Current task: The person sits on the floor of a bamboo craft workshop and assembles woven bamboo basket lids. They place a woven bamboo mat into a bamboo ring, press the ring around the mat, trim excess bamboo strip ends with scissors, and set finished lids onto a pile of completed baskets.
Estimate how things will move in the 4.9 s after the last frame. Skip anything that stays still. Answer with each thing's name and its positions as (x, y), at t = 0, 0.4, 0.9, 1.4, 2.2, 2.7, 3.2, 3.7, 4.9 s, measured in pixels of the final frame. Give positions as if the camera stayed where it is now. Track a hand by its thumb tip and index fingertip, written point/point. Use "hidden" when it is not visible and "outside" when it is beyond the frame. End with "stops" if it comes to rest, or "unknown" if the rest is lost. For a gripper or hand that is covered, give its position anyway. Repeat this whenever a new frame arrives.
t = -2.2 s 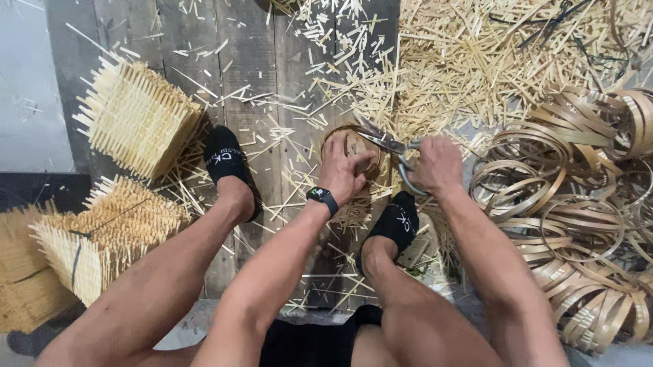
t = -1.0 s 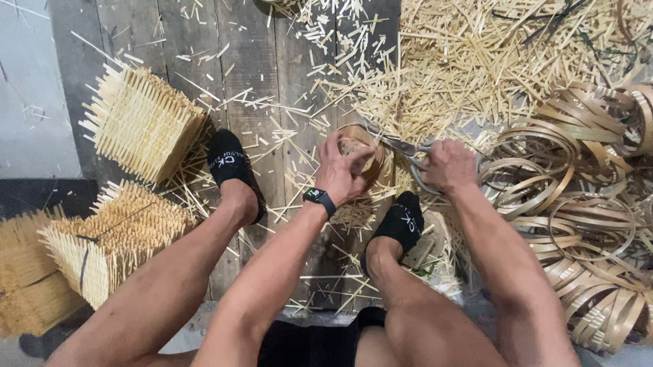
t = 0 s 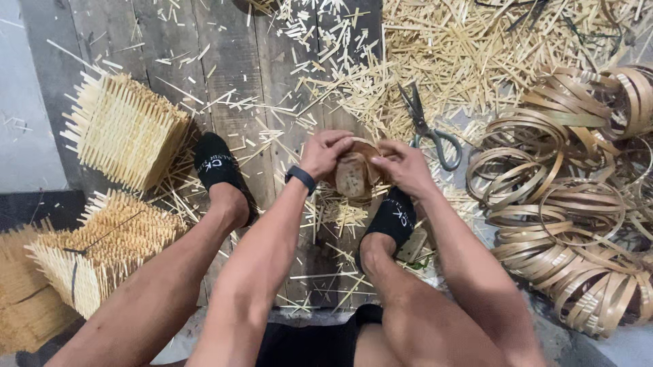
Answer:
round wooden mold with block handle: (353, 173) (350, 173) (346, 164) (359, 161) (368, 161) (334, 151) (332, 140) hidden hidden
round woven bamboo lid: (355, 165) (351, 174) (346, 164) (351, 150) (341, 137) hidden hidden hidden hidden
square woven bamboo mat: hidden hidden hidden hidden hidden hidden (99, 96) (310, 151) (321, 157)
left hand: (351, 137)/(352, 132) (338, 142)/(340, 142) (328, 172)/(329, 172) (333, 132)/(342, 131) (318, 108)/(316, 118) (253, 122)/(244, 103) (122, 114)/(127, 106) (332, 185)/(338, 172) (261, 141)/(233, 127)
right hand: (379, 161)/(383, 148) (376, 163)/(374, 163) (369, 171)/(371, 177) (356, 165)/(359, 171) (378, 163)/(368, 162) (356, 155)/(358, 148) (361, 154)/(356, 160) (359, 145)/(363, 143) (546, 223)/(555, 228)

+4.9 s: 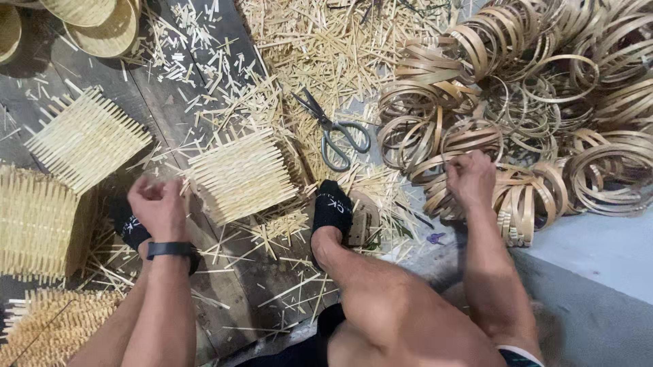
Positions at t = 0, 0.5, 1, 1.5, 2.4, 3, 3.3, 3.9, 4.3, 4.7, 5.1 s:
square woven bamboo mat: (241, 175) (241, 175) (241, 175) (241, 175) (241, 175) (241, 175) (241, 175) (241, 175) (248, 163) (241, 169) (242, 167)
thin bamboo ring: (464, 163) (294, 166) (292, 205) (211, 125) (252, 160) (249, 162) (252, 164) (252, 167) (261, 166) (256, 171) (258, 173)
left hand: (178, 178)/(145, 174) (259, 128)/(273, 114) (214, 120)/(250, 174) (139, 125)/(164, 134) (220, 164)/(215, 157) (220, 165)/(212, 162) (222, 164)/(214, 161) (223, 167)/(217, 165) (242, 136)/(245, 138) (242, 132)/(242, 133) (240, 130)/(241, 148)
right hand: (451, 163)/(458, 164) (302, 179)/(296, 150) (260, 170)/(262, 164) (252, 83)/(240, 111) (276, 142)/(279, 137) (271, 144)/(274, 140) (274, 144)/(277, 139) (271, 142)/(277, 139) (264, 190)/(267, 204) (273, 150)/(277, 153) (262, 145)/(269, 150)

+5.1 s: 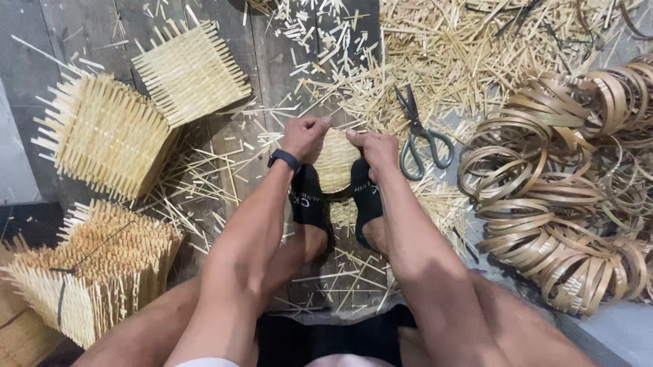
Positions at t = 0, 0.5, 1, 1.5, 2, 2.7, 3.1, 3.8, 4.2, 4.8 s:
large metal scissors: (418, 131) (418, 131) (414, 128) (410, 160) (395, 151) (395, 147) (389, 146) (378, 140) (379, 142) (394, 149)
round wooden mold with block handle: hidden (343, 143) (326, 159) (334, 148) (340, 152) stops
left hand: (333, 115)/(324, 131) (327, 162)/(332, 163) (343, 170)/(316, 139) (345, 170)/(341, 135) (348, 174)/(336, 140) (345, 173)/(336, 138) (336, 176)/(346, 141) (339, 176)/(336, 135) (344, 178)/(355, 144) (337, 176)/(342, 141)
right hand: (346, 135)/(349, 141) (510, 118)/(511, 116) (411, 158)/(431, 132) (406, 173)/(419, 159) (409, 156)/(418, 151) (405, 157)/(415, 150) (403, 151)/(417, 146) (389, 154)/(409, 148) (392, 160)/(411, 145) (407, 157)/(417, 145)

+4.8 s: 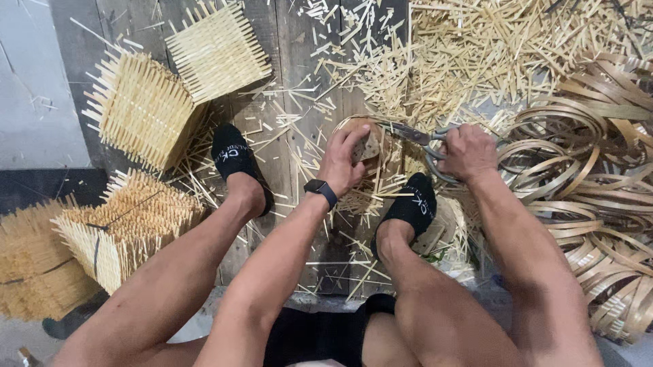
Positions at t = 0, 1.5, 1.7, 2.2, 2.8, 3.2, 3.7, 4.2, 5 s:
large metal scissors: (423, 140) (456, 114) stops
round wooden mold with block handle: (362, 145) (376, 176) (377, 173) (366, 169) (369, 163) (368, 166) (384, 173) (389, 167) (360, 139)
square woven bamboo mat: (362, 145) (378, 172) (378, 170) (365, 169) (369, 163) (361, 151) (362, 148) hidden hidden
thin bamboo ring: (360, 145) (378, 170) (378, 169) (365, 169) (369, 162) (361, 151) (362, 148) hidden hidden
left hand: (358, 165)/(365, 128) (372, 148)/(371, 140) (373, 145)/(370, 139) (349, 173)/(353, 175) (355, 182)/(350, 168) (348, 172)/(343, 150) (354, 127)/(355, 130) outside/(296, 8) (246, 69)/(243, 52)
right hand: (439, 150)/(451, 137) (394, 153)/(398, 147) (395, 151)/(400, 145) (391, 173)/(393, 179) (388, 177)/(394, 181) (394, 162)/(395, 168) (386, 168)/(387, 160) (406, 163)/(392, 148) (377, 147)/(375, 143)

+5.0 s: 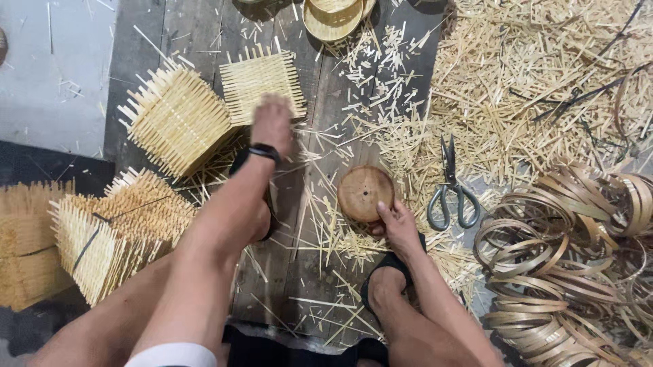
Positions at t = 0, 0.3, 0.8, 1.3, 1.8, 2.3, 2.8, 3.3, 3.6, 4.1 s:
square woven bamboo mat: (262, 88) (268, 69) (366, 193) (367, 202) (372, 199) stops
thin bamboo ring: hidden hidden hidden hidden (564, 291) (594, 269) (442, 241) (425, 277) (416, 260) hidden
left hand: (282, 113)/(282, 99) (262, 92)/(268, 87) (355, 234)/(359, 217) (336, 199)/(331, 197) (305, 175)/(294, 163) (334, 173)/(326, 156) (418, 200)/(420, 213) (395, 153)/(383, 215) (359, 142)/(361, 196) (326, 119)/(335, 134)
right hand: (381, 204)/(377, 199) (388, 209)/(383, 207) (389, 202)/(395, 200) (393, 207)/(400, 204) (553, 279)/(554, 279) (587, 276)/(576, 274) (484, 274)/(522, 241) (409, 229)/(406, 215) (380, 195)/(386, 194) (376, 195)/(384, 190)

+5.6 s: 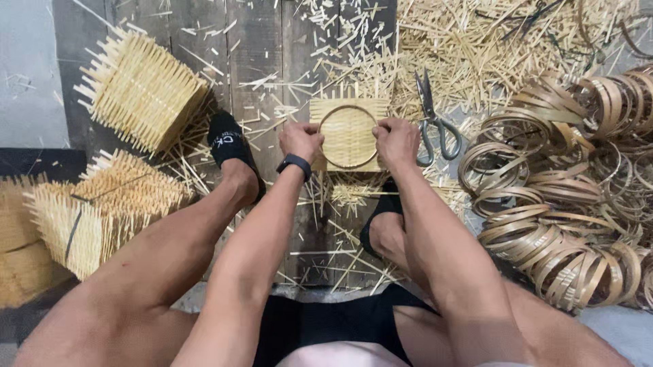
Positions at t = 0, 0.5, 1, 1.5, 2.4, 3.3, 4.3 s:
large metal scissors: (432, 119) (432, 119) (432, 119) (432, 119) (432, 119) (432, 119) (422, 155)
round wooden mold with block handle: hidden hidden hidden hidden hidden (364, 125) (348, 141)
square woven bamboo mat: (349, 133) (349, 133) (349, 133) (361, 121) (362, 136) (361, 119) (354, 133)
left hand: (321, 134)/(319, 123) (325, 136)/(320, 129) (326, 126)/(320, 123) (359, 105)/(359, 97) (361, 105)/(351, 117) (352, 139)/(358, 136) (349, 166)/(362, 122)
right hand: (376, 129)/(380, 125) (378, 126)/(380, 122) (377, 122)/(382, 119) (347, 156)/(343, 171) (349, 164)/(347, 182) (505, 123)/(525, 126) (409, 169)/(424, 168)

